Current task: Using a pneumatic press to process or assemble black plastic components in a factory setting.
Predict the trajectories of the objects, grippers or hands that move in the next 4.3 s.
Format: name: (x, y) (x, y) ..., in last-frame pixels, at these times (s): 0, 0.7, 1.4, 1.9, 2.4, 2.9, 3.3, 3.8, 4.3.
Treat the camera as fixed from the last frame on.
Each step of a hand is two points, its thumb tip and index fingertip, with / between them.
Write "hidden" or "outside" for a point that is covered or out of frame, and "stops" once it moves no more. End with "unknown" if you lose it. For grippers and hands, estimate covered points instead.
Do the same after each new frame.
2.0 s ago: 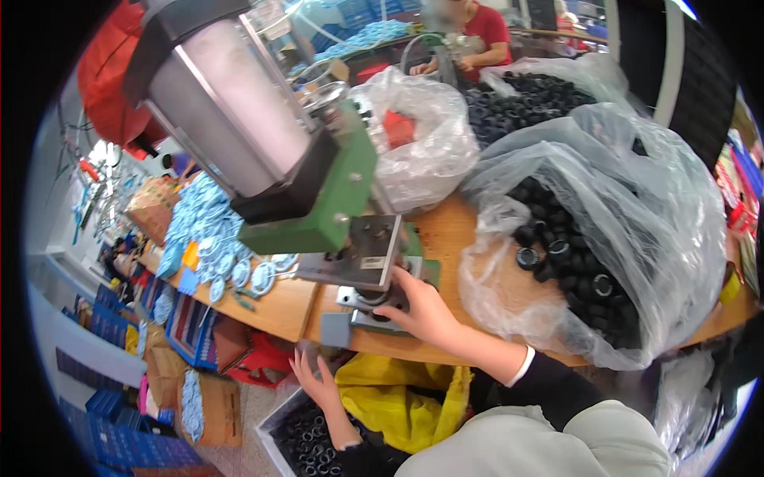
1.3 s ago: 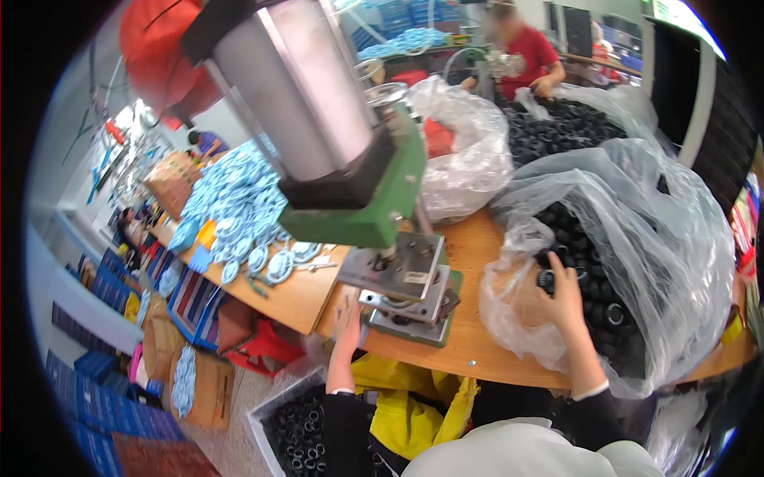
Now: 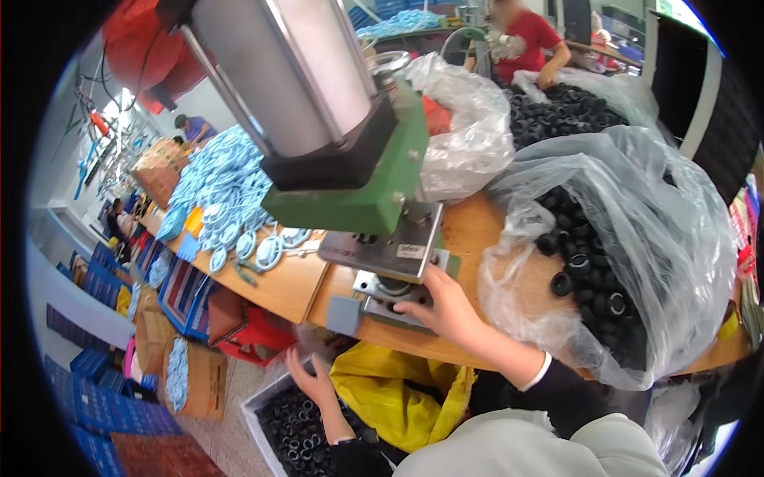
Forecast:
black plastic cap: (396, 286) (413, 276) (396, 284) (300, 401) hidden hidden hidden hidden hidden
black plastic cap: (561, 284) (566, 290) (455, 308) (406, 281) (407, 283) (407, 283) (387, 284) hidden hidden
black plastic cap: hidden hidden hidden hidden (561, 277) (557, 275) (470, 304) (403, 286) (422, 264)
left hand: (315, 358)/(295, 350) (370, 301)/(364, 288) (406, 279)/(383, 273) (315, 393)/(290, 397) (369, 302)/(366, 294) (377, 297)/(358, 279) (400, 279)/(381, 273) (302, 399)/(278, 408) (365, 300)/(365, 293)
right hand: (402, 307)/(410, 270) (561, 301)/(568, 276) (451, 330)/(460, 289) (394, 293)/(400, 270) (563, 304)/(569, 276) (557, 291)/(564, 278) (456, 332)/(469, 299) (391, 296)/(396, 272) (544, 281)/(544, 256)

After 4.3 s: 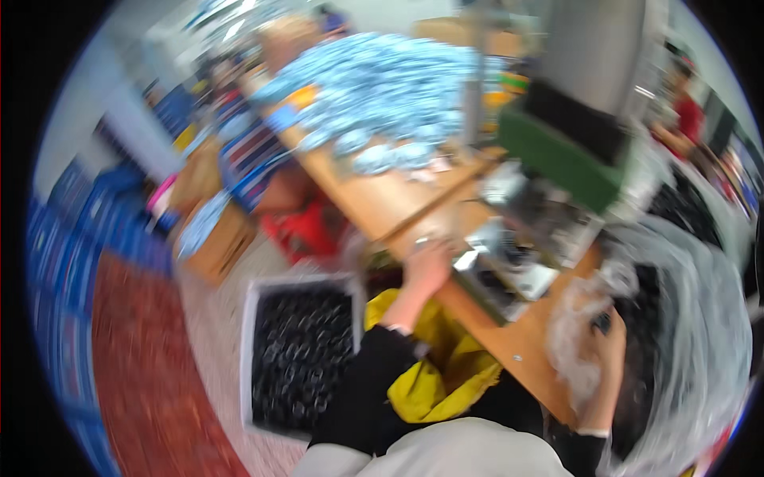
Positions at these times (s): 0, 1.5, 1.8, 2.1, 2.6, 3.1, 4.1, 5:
black plastic cap: (600, 322) (510, 258) (473, 254) (473, 254) (480, 257) (437, 271) hidden hidden
black plastic cap: hidden hidden (615, 305) (615, 305) (598, 327) (505, 277) (459, 253) (412, 292)
black plastic cap: hidden hidden hidden hidden hidden hidden (592, 299) (495, 282)
left hand: (448, 254)/(451, 248) (331, 343)/(311, 339) (422, 254)/(420, 237) (435, 250)/(434, 242) (509, 265)/(493, 230) (458, 271)/(441, 258) (434, 252)/(436, 246) (427, 285)/(412, 274)
right hand: (597, 330)/(610, 309) (501, 267)/(519, 251) (554, 310)/(579, 293) (614, 326)/(622, 314) (591, 338)/(616, 323) (506, 285)/(532, 261) (605, 311)/(613, 299) (506, 300)/(531, 271)

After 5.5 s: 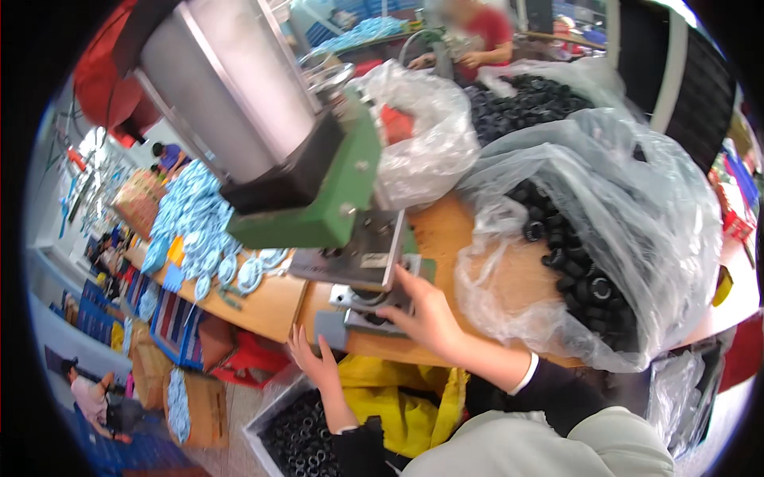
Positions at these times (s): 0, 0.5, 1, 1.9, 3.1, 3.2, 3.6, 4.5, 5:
black plastic cap: hidden (529, 220) (507, 273) (367, 296) hidden hidden (304, 425) hidden hidden
black plastic cap: hidden hidden hidden hidden (539, 274) (528, 282) (381, 304) (396, 255) (392, 260)
left hand: (318, 337)/(297, 328) (340, 314)/(332, 303) (386, 271)/(357, 252) (316, 351)/(297, 341) (340, 291)/(324, 289) (372, 272)/(356, 289) (312, 415)/(289, 426) (351, 302)/(345, 298) (402, 266)/(378, 244)
right hand: (384, 311)/(396, 266) (524, 230)/(525, 225) (501, 291)/(512, 258) (384, 316)/(386, 281) (546, 284)/(571, 258) (529, 296)/(547, 262) (378, 318)/(381, 289) (482, 308)/(470, 294) (418, 306)/(405, 293)

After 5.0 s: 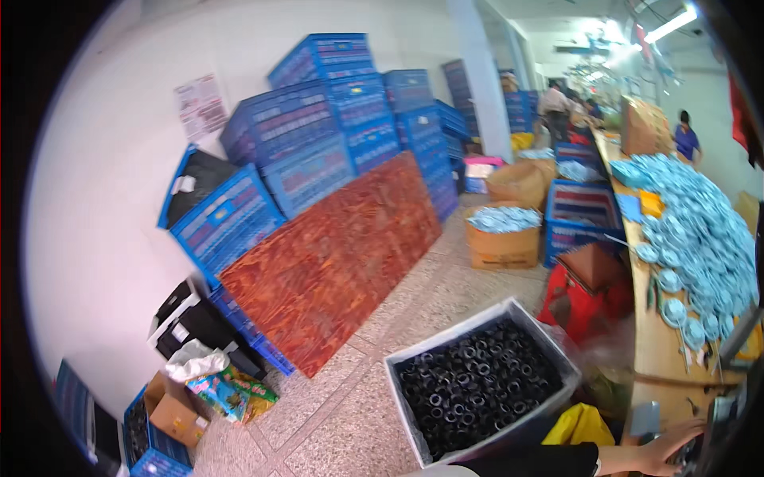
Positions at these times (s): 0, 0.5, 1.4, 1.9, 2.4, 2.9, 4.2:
black plastic cap: (686, 451) (681, 447) (617, 382) hidden hidden hidden hidden
black plastic cap: hidden hidden (657, 420) (643, 428) (674, 439) (592, 396) hidden
left hand: (686, 463)/(702, 437) (687, 454)/(697, 432) (603, 386)/(611, 364) (635, 404)/(642, 395) (680, 453)/(697, 421) (601, 401)/(600, 385) (655, 447)/(677, 405)

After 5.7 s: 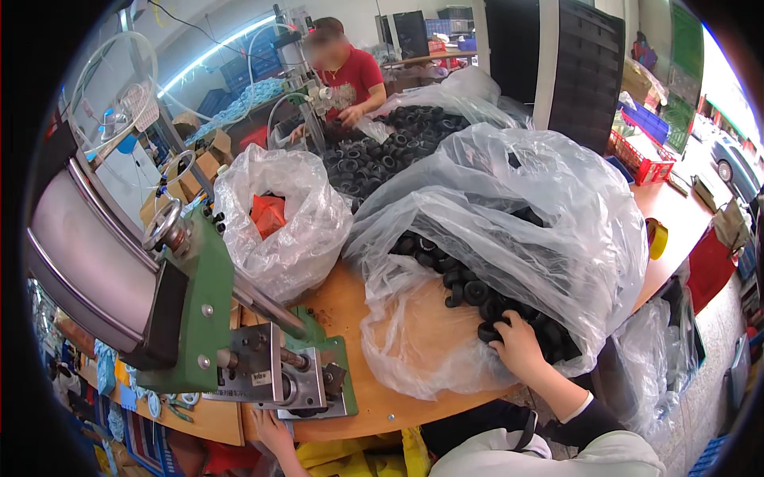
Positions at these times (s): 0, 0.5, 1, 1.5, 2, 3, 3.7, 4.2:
black plastic cap: (284, 388) (284, 388) (284, 388) (293, 389) (281, 438) hidden hidden hidden
black plastic cap: (491, 333) (495, 328) (491, 315) (454, 341) (304, 392) (294, 378) (291, 384) (278, 390)
left hand: (270, 413)/(265, 405) (278, 406)/(269, 402) (277, 404)/(264, 398) (303, 379)/(265, 370) (287, 425)/(266, 432) (293, 394)/(264, 384) (301, 382)/(276, 368) (283, 387)/(265, 373)
right hand: (493, 348)/(496, 325) (500, 340)/(497, 327) (493, 331)/(499, 320) (454, 359)/(455, 325) (313, 405)/(305, 371) (298, 375)/(295, 358) (300, 384)/(293, 368) (283, 390)/(273, 368)

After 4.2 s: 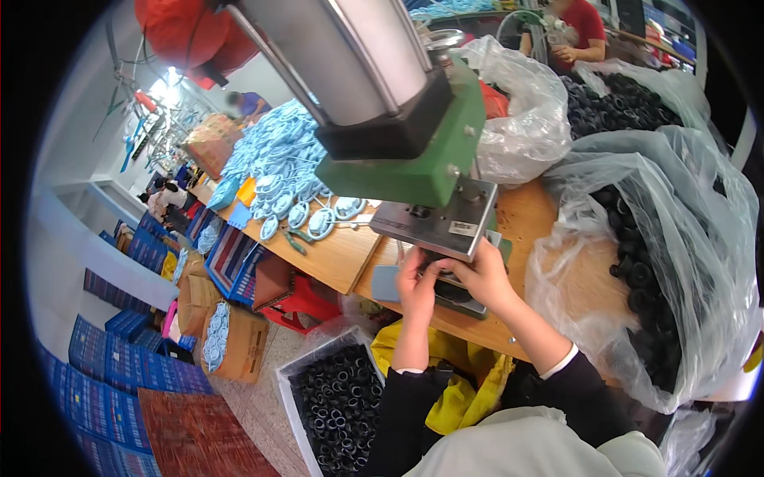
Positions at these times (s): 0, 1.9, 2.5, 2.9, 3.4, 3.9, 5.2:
black plastic cap: (439, 261) (443, 267) (443, 267) (380, 330) (337, 370) hidden hidden
black plastic cap: hidden hidden (615, 263) (556, 288) (460, 272) (434, 270) (446, 257)
left hand: (441, 261)/(430, 240) (400, 292)/(394, 271) (406, 281)/(394, 264) (463, 236)/(446, 218) (346, 360)/(322, 370) (404, 282)/(405, 271) (465, 248)/(443, 234)
right hand: (445, 263)/(449, 238) (626, 460)/(617, 463) (621, 277)/(628, 268) (556, 311)/(565, 268) (450, 282)/(461, 251) (563, 271)/(573, 251) (498, 313)/(517, 271)

